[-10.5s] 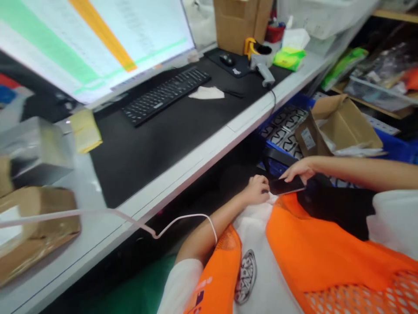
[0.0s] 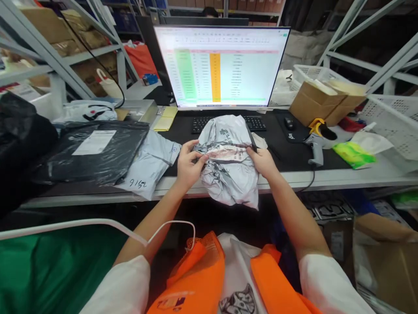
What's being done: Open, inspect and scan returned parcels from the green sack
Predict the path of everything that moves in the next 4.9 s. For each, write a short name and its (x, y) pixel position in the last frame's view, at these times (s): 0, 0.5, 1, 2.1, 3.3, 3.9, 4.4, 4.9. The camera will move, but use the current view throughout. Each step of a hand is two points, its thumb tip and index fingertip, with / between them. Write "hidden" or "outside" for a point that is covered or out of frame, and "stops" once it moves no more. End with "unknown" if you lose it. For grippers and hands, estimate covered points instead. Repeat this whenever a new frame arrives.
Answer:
grey China Post mailer bag: (229, 160) (239, 160) (231, 165) (222, 152) (222, 154) (222, 156) stops
grey handheld barcode scanner: (316, 150) (316, 150) (316, 150) (284, 142) hidden (279, 143) (266, 127) (255, 113)
left hand: (207, 153)/(204, 159) (234, 145)/(236, 145) (224, 171)/(219, 150) (202, 127)/(201, 129) (231, 156)/(230, 149) (228, 162)/(228, 150) (205, 158)/(197, 146) (209, 165)/(204, 157)
right hand: (246, 147)/(250, 158) (247, 144)/(242, 142) (246, 165)/(239, 155) (278, 155)/(285, 160) unknown

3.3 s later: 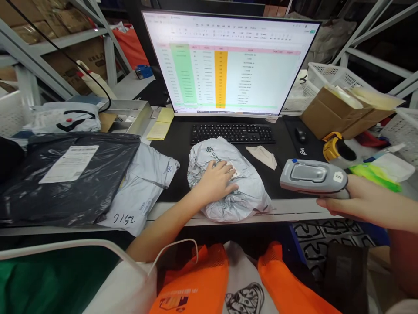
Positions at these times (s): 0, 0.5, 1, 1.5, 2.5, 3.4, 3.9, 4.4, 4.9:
grey China Post mailer bag: (227, 180) (227, 181) (228, 182) (229, 182) (229, 184) (214, 155) (216, 153) (214, 160) (216, 193)
grey handheld barcode scanner: hidden (299, 177) (284, 158) (269, 138) hidden (321, 194) (278, 179) (301, 176) (328, 164)
left hand: (237, 184)/(236, 173) (234, 191)/(234, 173) (207, 185)/(198, 167) (211, 192)/(206, 179) (214, 198)/(210, 187) (207, 133)/(200, 143) (201, 138)/(191, 153) (195, 139)/(194, 144) (189, 183)/(185, 186)

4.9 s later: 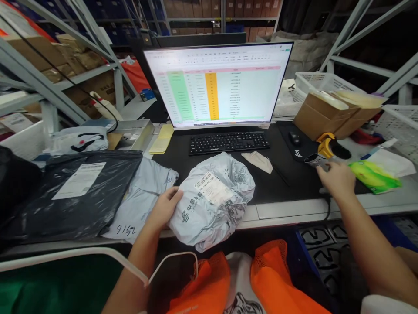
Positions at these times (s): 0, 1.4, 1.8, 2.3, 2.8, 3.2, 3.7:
grey China Post mailer bag: (212, 200) (207, 190) (205, 189) (201, 195) (203, 196) (213, 199) (213, 195)
slim black utility knife: (282, 176) (279, 169) (245, 168) (290, 138) (284, 173) stops
left hand: (186, 191)/(183, 194) (181, 174)/(177, 178) (190, 171)/(183, 182) (185, 181)/(183, 185) (213, 159)/(202, 169) (207, 161)/(196, 173) (184, 149)/(180, 151)
right hand: (314, 165)/(319, 167) (283, 173)/(288, 174) (261, 175)/(252, 168) (290, 141)/(291, 142) (247, 173)/(242, 164) (225, 183)/(229, 188) (252, 209)/(256, 214)

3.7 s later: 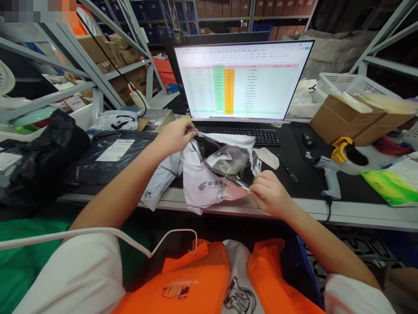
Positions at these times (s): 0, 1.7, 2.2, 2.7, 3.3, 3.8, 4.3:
grey China Post mailer bag: (217, 174) (294, 213) (297, 191) (367, 279) outside hidden hidden
white and cream printed pouch: (229, 161) (193, 138) (227, 166) stops
left hand: (198, 133)/(194, 135) (186, 133)/(188, 129) (279, 205)/(269, 175) (363, 287)/(356, 268) outside (316, 239)/(335, 238) unknown
right hand: (249, 191)/(252, 196) (363, 245)/(352, 246) (371, 219)/(354, 224) unknown

